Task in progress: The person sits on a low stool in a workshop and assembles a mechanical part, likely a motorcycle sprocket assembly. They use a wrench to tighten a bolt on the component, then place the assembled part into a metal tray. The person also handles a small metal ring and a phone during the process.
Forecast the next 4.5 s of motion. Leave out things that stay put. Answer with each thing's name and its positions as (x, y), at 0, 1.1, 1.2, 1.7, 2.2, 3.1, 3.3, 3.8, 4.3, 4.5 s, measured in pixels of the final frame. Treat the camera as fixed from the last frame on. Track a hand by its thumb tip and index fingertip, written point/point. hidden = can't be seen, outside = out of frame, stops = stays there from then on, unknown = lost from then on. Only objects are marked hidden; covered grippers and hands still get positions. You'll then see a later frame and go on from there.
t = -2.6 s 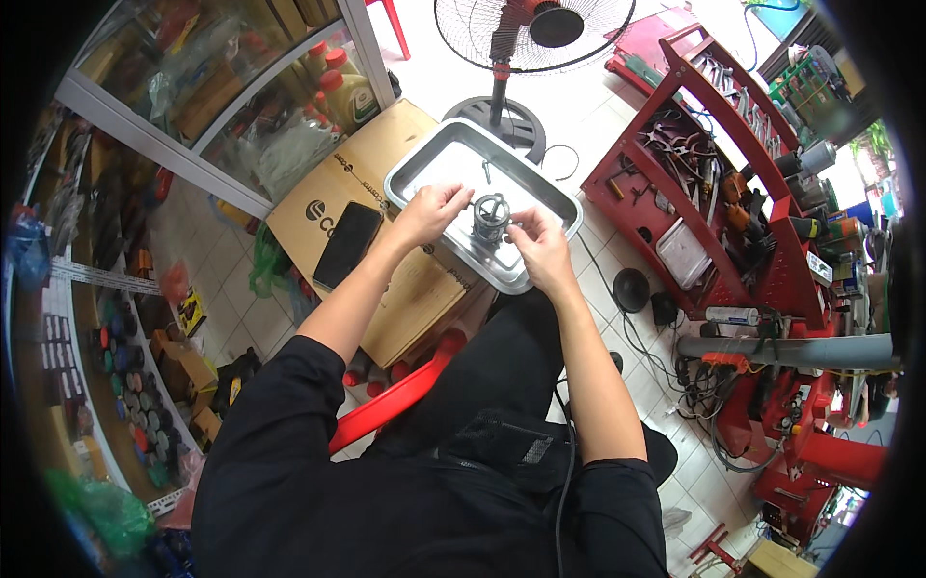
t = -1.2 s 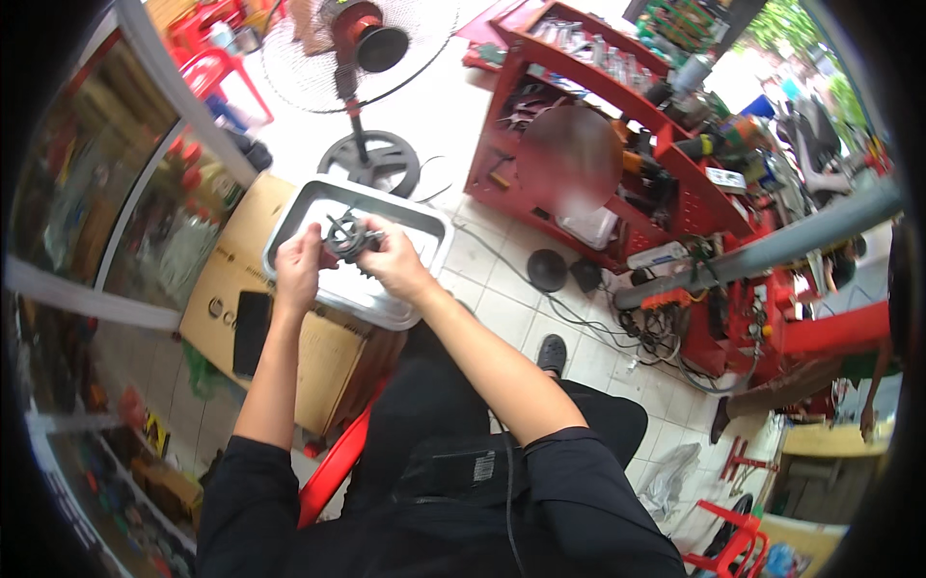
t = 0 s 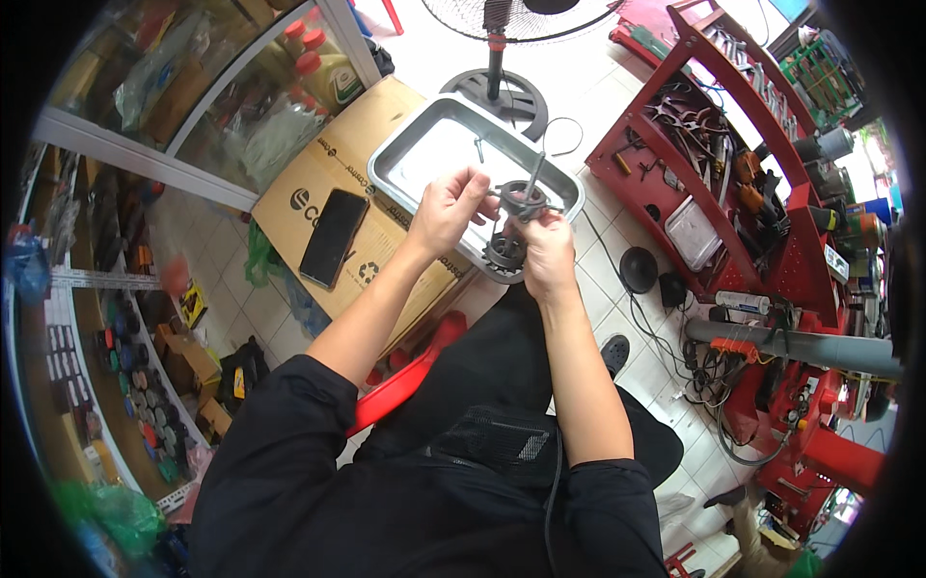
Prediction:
metal gear assembly with bolted puller ring: (517, 217) (722, 320) (736, 338) (720, 357) (719, 350) (714, 334) (713, 331) (709, 333) (723, 351) (719, 360)
rectangular steel tray: (470, 176) (597, 201) (639, 218) (677, 297) (717, 246) (726, 213) (720, 206) (722, 209) (645, 293) (615, 304)
left hand: (487, 177)/(489, 194) (547, 203)/(538, 185) (587, 215)/(580, 191) (649, 271)/(644, 254) (693, 217)/(683, 201) (711, 182)/(700, 173) (708, 177)/(694, 171) (700, 186)/(694, 175) (614, 278)/(616, 266) (587, 293)/(587, 285)
right hand: (518, 205)/(512, 194) (728, 315)/(731, 305) (738, 333)/(742, 326) (726, 352)/(726, 349) (724, 346)/(722, 342) unknown

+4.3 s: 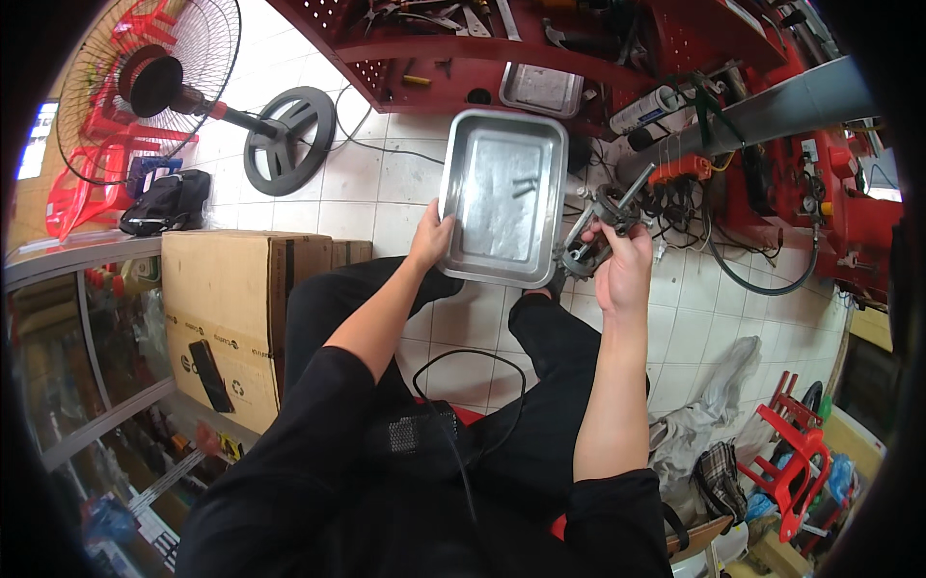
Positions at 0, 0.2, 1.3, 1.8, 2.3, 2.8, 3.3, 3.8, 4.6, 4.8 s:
metal gear assembly with bolted puller ring: (603, 225) (612, 236) (554, 240) (527, 280) (526, 257) stops
rectangular steel tray: (502, 198) (502, 221) (495, 223) stops
left hand: (450, 215)/(449, 199) (461, 236)/(458, 226) (509, 244)/(517, 206) (499, 262)/(496, 250) (500, 241)/(501, 242) (495, 234)/(490, 244) (496, 228)/(488, 238) (500, 234)/(495, 240) (489, 237)/(486, 237) (494, 239)/(492, 232)
right hand: (605, 217)/(601, 206) (610, 231)/(607, 218) (549, 236)/(543, 227) (524, 271)/(520, 261) (522, 252)/(518, 251) stops

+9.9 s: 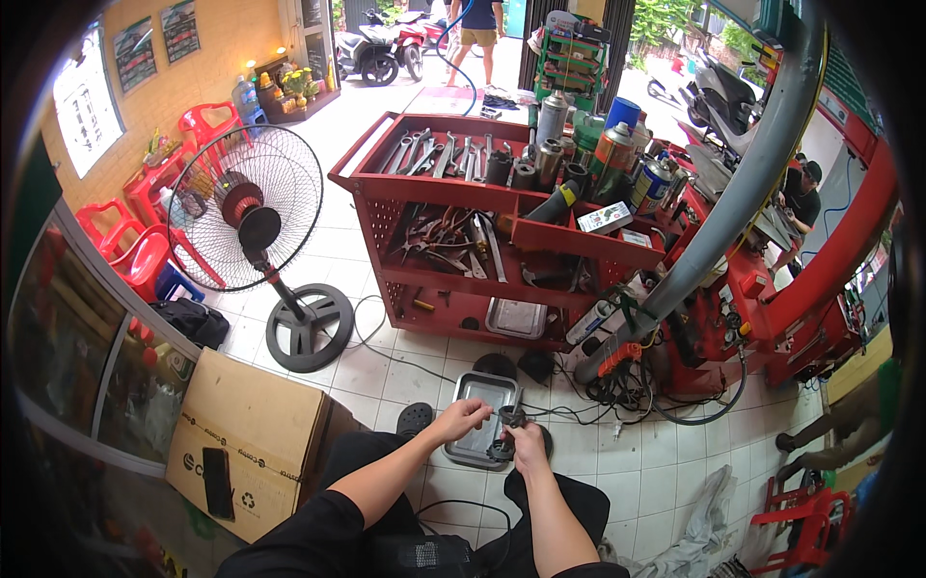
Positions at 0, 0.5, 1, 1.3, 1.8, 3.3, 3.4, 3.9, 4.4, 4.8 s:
left hand: (490, 409)/(488, 418) (490, 408)/(489, 415) (491, 406)/(494, 412) (490, 406)/(493, 411) (489, 406)/(487, 414) (494, 412)/(489, 417) (493, 411)/(487, 420) (490, 408)/(477, 429) (494, 412)/(493, 413) (470, 395)/(478, 409)

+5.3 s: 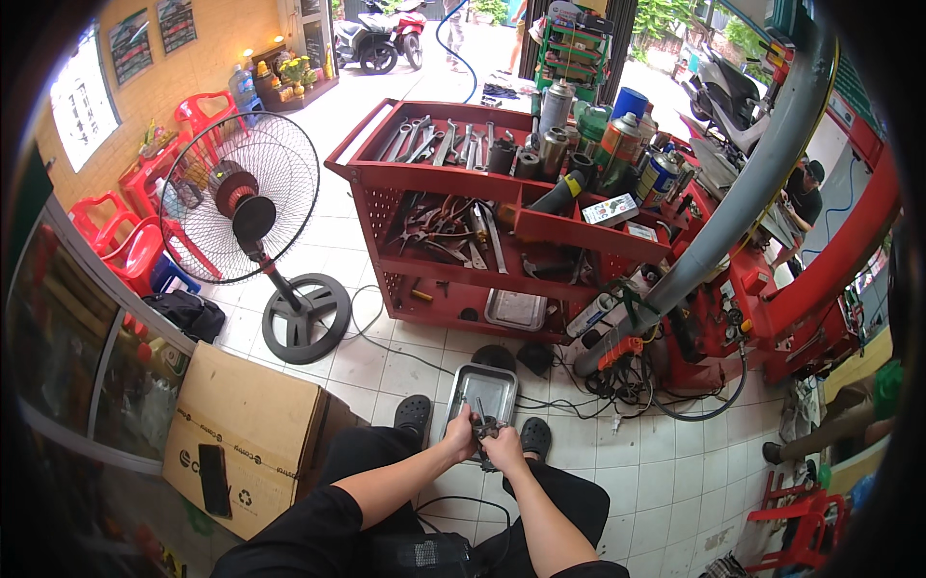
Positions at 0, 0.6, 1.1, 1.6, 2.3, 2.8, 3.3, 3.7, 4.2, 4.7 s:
metal gear assembly with bolted puller ring: (486, 436) (483, 434) (515, 421) stops
left hand: (464, 404)/(475, 416) (467, 403)/(476, 416) (489, 409)/(500, 406) (496, 419)/(496, 414) (495, 414)/(496, 414) (495, 416)/(492, 420) (500, 422)/(491, 428) (499, 416)/(488, 428) (494, 412)/(485, 424) (496, 423)/(486, 422)
right hand: (481, 435)/(484, 437) (477, 437)/(480, 431) (509, 413)/(507, 413) stops

